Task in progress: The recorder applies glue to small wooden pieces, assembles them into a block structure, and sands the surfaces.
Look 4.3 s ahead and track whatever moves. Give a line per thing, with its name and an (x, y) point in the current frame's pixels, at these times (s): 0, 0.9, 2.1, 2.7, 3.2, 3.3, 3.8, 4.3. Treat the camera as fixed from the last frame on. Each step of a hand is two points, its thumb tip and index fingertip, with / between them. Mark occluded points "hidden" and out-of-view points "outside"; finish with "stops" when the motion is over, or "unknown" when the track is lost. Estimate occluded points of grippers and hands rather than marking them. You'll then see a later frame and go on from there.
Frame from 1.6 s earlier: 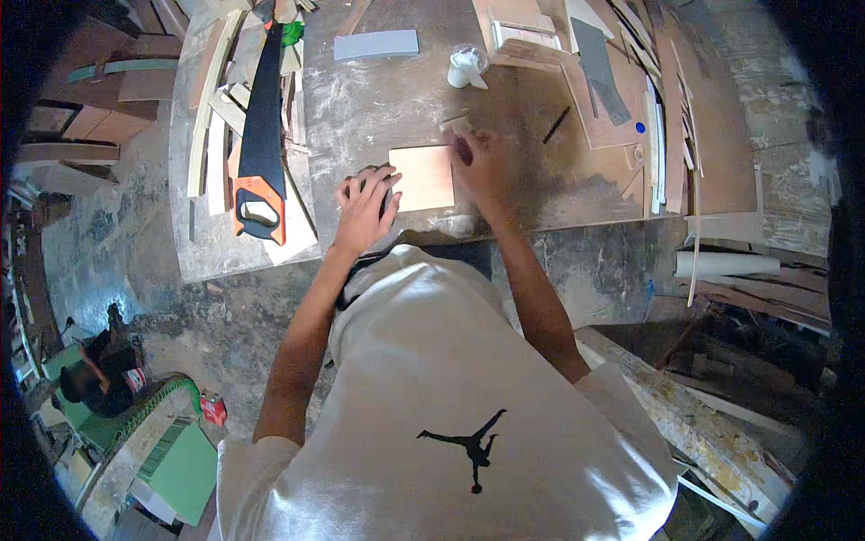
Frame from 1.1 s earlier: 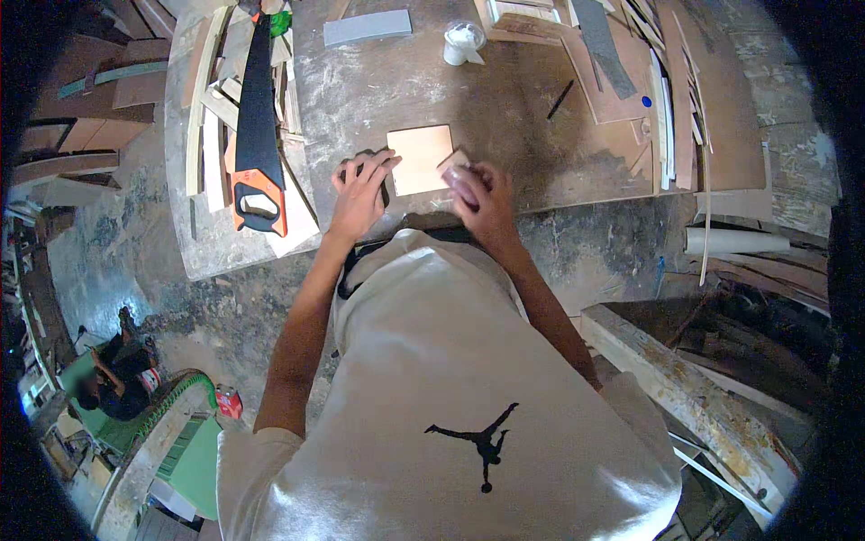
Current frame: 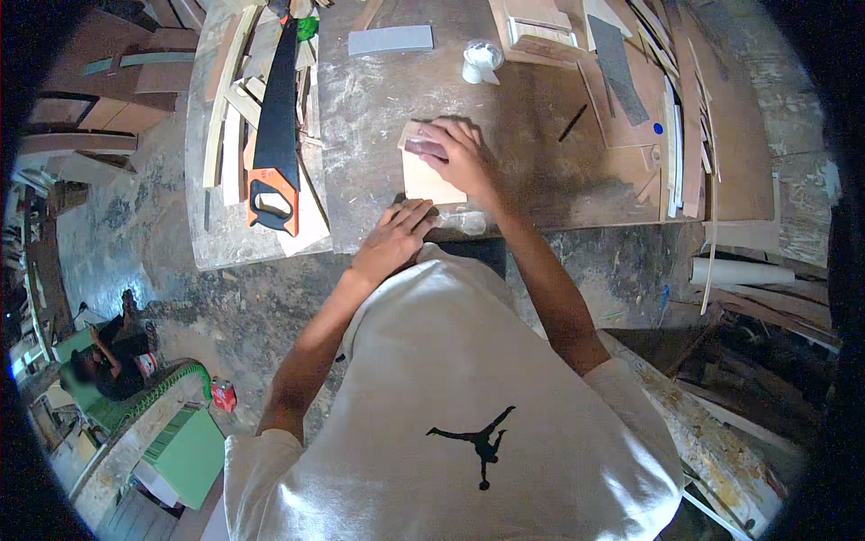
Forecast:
reddish sanding block: (423, 141) (430, 144) (516, 129) (514, 126) (471, 126) (463, 128) (455, 135) (441, 136)
left hand: (419, 240)/(431, 218) (418, 241)/(422, 227) (419, 227)/(425, 206) (426, 224)/(433, 198) (433, 214)/(445, 188) (432, 215)/(444, 188) (431, 210)/(445, 183) (431, 208)/(444, 185)
right hand: (426, 163)/(421, 133) (434, 159)/(440, 123) (436, 185)/(425, 158) (511, 132)/(528, 113) (477, 131)/(470, 116) (472, 130)/(464, 117) (463, 141)/(453, 128) (447, 142)/(435, 130)

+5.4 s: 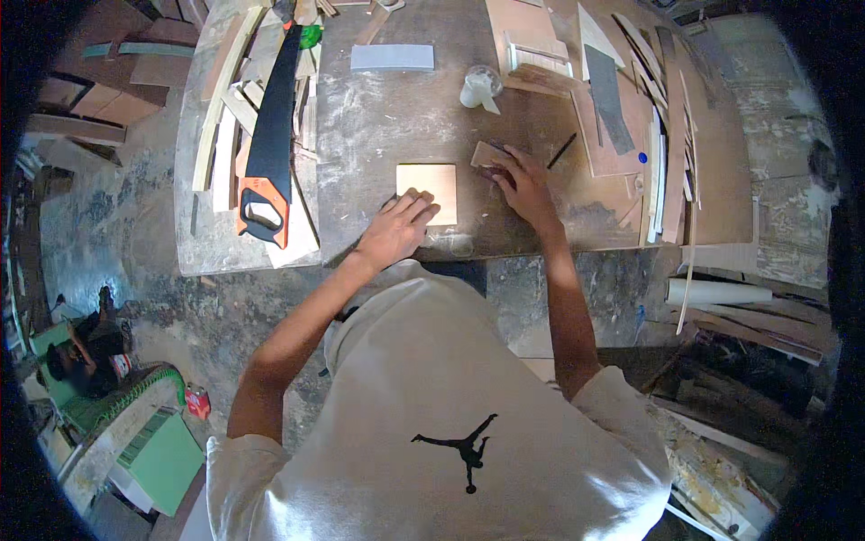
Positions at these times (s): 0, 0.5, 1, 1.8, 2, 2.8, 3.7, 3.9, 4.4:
reddish sanding block: (493, 161) (497, 149) (471, 164) (461, 170) (461, 179) (458, 176) (440, 157) (429, 154) (444, 160)
right hand: (496, 177)/(498, 157) (498, 153)/(502, 137) (466, 174)/(476, 146) (450, 184)/(466, 155) (451, 191)/(465, 160) (450, 191)/(461, 161) (437, 168)/(449, 142) (425, 174)/(433, 149) (446, 184)/(445, 164)

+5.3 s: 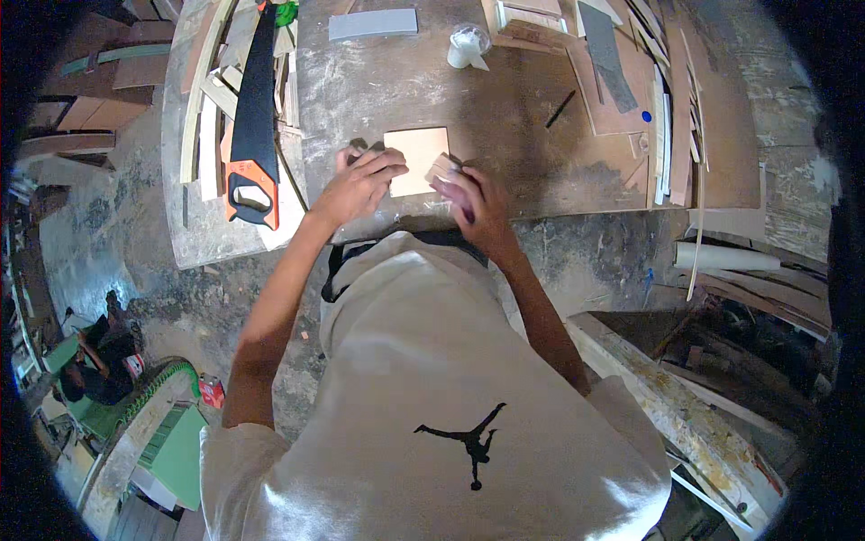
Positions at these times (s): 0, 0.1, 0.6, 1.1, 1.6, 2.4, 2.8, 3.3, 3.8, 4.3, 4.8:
square wooden block with recessed center: (416, 160) (418, 160) (422, 160) (421, 160) (418, 160) (412, 155) (411, 119) (418, 102) (410, 124) (412, 137) (473, 163)
reddish sanding block: (450, 180) (462, 182) (452, 190) (450, 183) (543, 168) stops
left hand: (385, 186)/(404, 170) (390, 179)/(409, 164) (416, 177)/(437, 157) (417, 175)/(436, 157) (393, 156)/(383, 131) (385, 162)/(366, 140) (375, 134)/(355, 99) (345, 128)/(348, 109) (367, 141)/(346, 85) (370, 156)/(365, 124) (441, 151)/(439, 143)
right hand: (459, 209)/(460, 176) (464, 207)/(478, 171) (431, 201)/(469, 176) (431, 199)/(471, 169) (471, 162)/(486, 154) (439, 160)/(454, 140) (453, 133)/(468, 97) (473, 132)/(480, 112) (458, 135)/(465, 98) (463, 150)/(468, 124) (516, 167)/(510, 167)

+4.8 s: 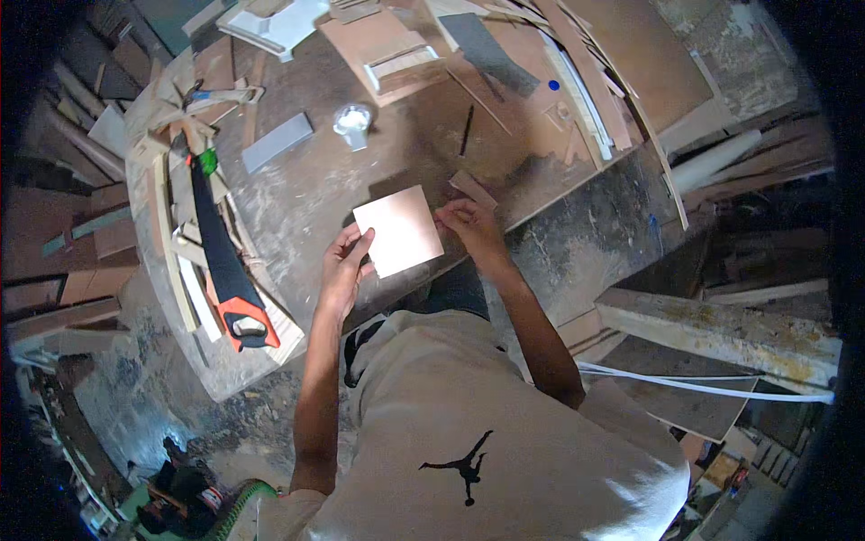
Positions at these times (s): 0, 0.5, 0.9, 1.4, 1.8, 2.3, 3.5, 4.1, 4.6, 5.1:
square wooden block with recessed center: (399, 231) (508, 179) (544, 163) (537, 177) (530, 176) (535, 166) stops
large reddish plywood sheet: (497, 77) (497, 77) (497, 77) (497, 77) (497, 77) (497, 77) (498, 72) (515, 42) (475, 12) (514, 86)
left hand: (372, 232)/(372, 224) (489, 167)/(485, 166) (517, 158)/(522, 147) (503, 184)/(522, 176) (490, 170)/(509, 160) (457, 113)/(482, 117) (463, 81)/(472, 80) (488, 41)/(473, 32) (427, 1)/outside (499, 177)/(531, 142)
right hand: (444, 212)/(441, 214) (543, 185)/(534, 184) (557, 184)/(560, 170) (560, 203)/(560, 186) (546, 207)/(547, 195) (463, 145)/(469, 116) (494, 139)/(505, 101) (524, 77)/(539, 58) (541, 129)/(541, 125) (506, 122)/(512, 96)

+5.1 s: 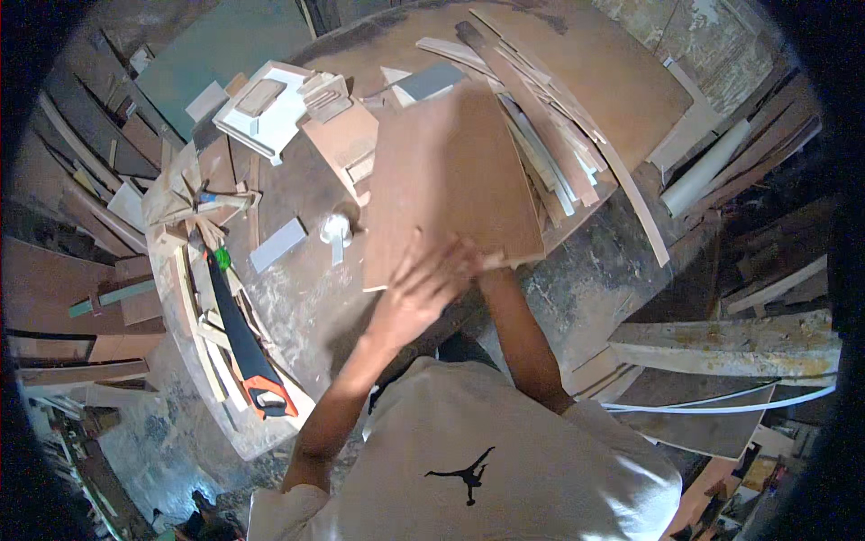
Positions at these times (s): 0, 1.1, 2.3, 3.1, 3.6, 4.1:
reddish sanding block: (444, 281) (444, 281) (408, 228) (390, 221) stops
large reddish plywood sheet: (446, 189) (262, 314) (335, 349) (353, 331) stops
left hand: (438, 280)/(458, 247) (264, 384)/(252, 371) (272, 384)/(261, 378) (304, 365)/(292, 360) (302, 368)/(295, 362) (322, 369)/(300, 360)
right hand: (456, 213)/(460, 184) (292, 284)/(277, 272) (413, 228)/(429, 208) (431, 266)/(433, 259) (407, 294)/(407, 289) (429, 295)/(438, 293)

